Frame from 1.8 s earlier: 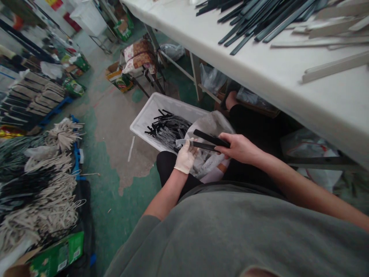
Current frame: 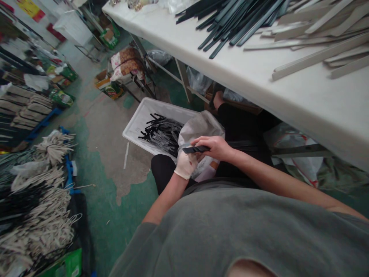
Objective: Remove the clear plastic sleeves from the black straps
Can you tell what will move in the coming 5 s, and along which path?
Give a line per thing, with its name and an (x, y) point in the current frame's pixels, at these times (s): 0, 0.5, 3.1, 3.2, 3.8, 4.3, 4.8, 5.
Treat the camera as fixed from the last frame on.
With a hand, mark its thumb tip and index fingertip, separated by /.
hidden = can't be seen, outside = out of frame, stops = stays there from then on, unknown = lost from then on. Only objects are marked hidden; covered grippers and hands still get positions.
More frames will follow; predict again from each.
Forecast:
bunch of black straps: (201, 148) (268, 137) (253, 126) (253, 125) (203, 134) (204, 133) (215, 142) (212, 147)
black strap: (193, 150) (196, 163) hidden hidden hidden hidden hidden hidden
clear plastic sleeve: hidden hidden hidden (194, 145) (196, 154) (187, 149) (154, 130) (168, 146)
right hand: (199, 151)/(195, 150) (241, 150)/(242, 156) (246, 125)/(243, 128) (246, 125)/(243, 128) (194, 145)/(201, 148) (200, 137)/(199, 149) (204, 149)/(208, 152) (205, 152)/(210, 156)

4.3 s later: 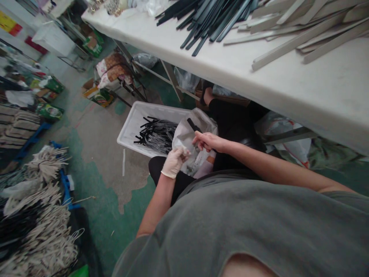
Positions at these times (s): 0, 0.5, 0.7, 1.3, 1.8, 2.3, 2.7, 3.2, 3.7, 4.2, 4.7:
bunch of black straps: (195, 129) (206, 136) (204, 142) (203, 142) (203, 140) (203, 139) (196, 140) (210, 134) (197, 135) (199, 135) (210, 130)
black strap: hidden (192, 143) (192, 147) (192, 147) (192, 145) (193, 144) (189, 143) (194, 142) (182, 138) (186, 140) (185, 142)
clear plastic sleeve: (180, 146) (146, 132) (163, 147) (181, 145) (180, 144) (183, 145) (182, 143) (161, 143) (160, 141) (170, 143) (172, 143)
left hand: (180, 143)/(182, 148) (153, 130)/(158, 130) (172, 140)/(176, 140) (178, 143)/(181, 142) (179, 143)/(182, 140) (180, 143)/(183, 141) (184, 141)/(187, 141) (180, 138)/(182, 137) (184, 136)/(188, 136) (186, 136)/(189, 136) (187, 140)/(192, 138)
right hand: (192, 133)/(193, 144) (197, 144)/(201, 147) (198, 147)/(204, 150) (199, 145)/(204, 149) (199, 144)/(205, 148) (199, 143)/(204, 147) (196, 143)/(203, 149) (198, 142)/(207, 147) (194, 140)/(204, 146) (196, 141)/(205, 147) (199, 137)/(194, 136)

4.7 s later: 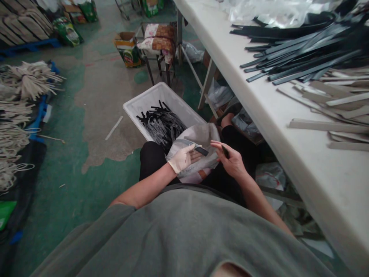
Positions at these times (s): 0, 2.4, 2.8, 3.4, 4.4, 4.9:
bunch of black straps: (225, 152) (236, 114) (257, 157) (256, 153) (230, 151) (219, 155)
black strap: (193, 146) (168, 95) hidden hidden hidden hidden
clear plastic sleeve: (182, 141) (171, 98) hidden hidden hidden hidden
left hand: (196, 146)/(202, 147) (162, 84)/(157, 84) (202, 149)/(201, 149) unknown
right hand: (213, 151)/(207, 147) (229, 113)/(228, 110) (251, 149)/(243, 149) (251, 146)/(243, 147) (224, 148)/(219, 153) (210, 153)/(206, 166)

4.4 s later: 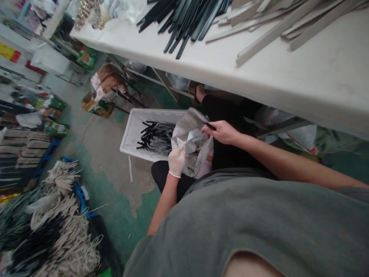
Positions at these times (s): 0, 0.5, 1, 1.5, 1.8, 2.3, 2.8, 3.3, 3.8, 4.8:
bunch of black straps: (211, 127) (201, 140) (201, 139) (198, 145) (194, 151) (195, 147) (194, 147) (194, 148) (190, 149) (186, 141)
black strap: hidden hidden hidden hidden hidden (192, 154) (189, 152) (188, 151) (188, 154) (174, 148)
clear plastic sleeve: hidden (189, 148) (187, 145) (177, 151) (179, 151) (179, 155) (177, 151) (177, 151) (179, 152) (146, 153)
right hand: (203, 129)/(205, 135) (192, 145)/(199, 156) (194, 149)/(196, 152) (191, 158)/(196, 157) (189, 165)/(196, 165) (194, 157)/(198, 156) (193, 156)/(198, 156) (193, 155)/(197, 155) (189, 155)/(194, 156) (179, 148)/(188, 150)

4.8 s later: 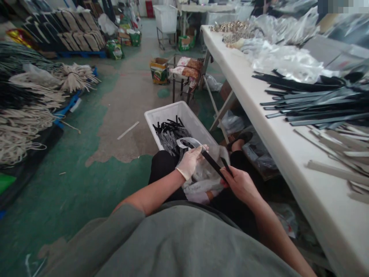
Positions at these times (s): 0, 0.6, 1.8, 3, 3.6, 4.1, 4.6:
bunch of black straps: (227, 167) (217, 160) (215, 172) hidden (242, 170) (244, 159) (252, 155)
black strap: (212, 161) (205, 154) (203, 163) hidden (193, 161) (222, 180) (223, 173)
clear plastic sleeve: (187, 141) (186, 145) (191, 151) hidden (190, 161) (217, 186) (211, 179)
right hand: (217, 165)/(218, 174) (212, 164)/(214, 174) (211, 176)/(213, 185) unknown

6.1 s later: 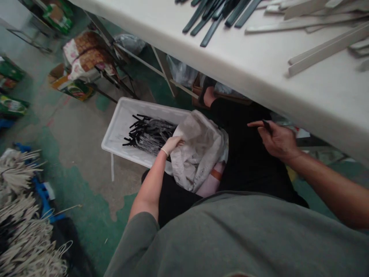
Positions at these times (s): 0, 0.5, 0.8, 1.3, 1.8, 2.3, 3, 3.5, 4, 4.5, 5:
bunch of black straps: (268, 127) (273, 127) (269, 127) (253, 130) (221, 165) (214, 159) (205, 160) (218, 153) (210, 170) (223, 165) (214, 162)
black strap: hidden hidden hidden hidden hidden hidden hidden hidden (204, 166) (205, 165) (197, 163)
clear plastic sleeve: hidden hidden (194, 145) (199, 151) (217, 180) (203, 176) (197, 174) (184, 164) (184, 162) (179, 161) (182, 159)
left hand: (181, 135)/(183, 141) (200, 149)/(197, 146) (192, 145)/(193, 147) (193, 157)/(195, 154) (209, 180)/(215, 183) (193, 179)/(196, 174) (211, 181)/(208, 175) (195, 159)/(195, 164) (196, 158)/(197, 160) (188, 159)/(192, 160) (197, 161)/(201, 158)
right hand: (257, 127)/(248, 124) (262, 125)/(252, 128) (260, 125)/(250, 127) (247, 129)/(241, 130) (214, 164)/(221, 178) (208, 172)/(207, 170) (201, 173)/(201, 170) (210, 162)/(212, 170) (201, 179)/(209, 186) (214, 170)/(204, 157) (213, 169)/(201, 153)

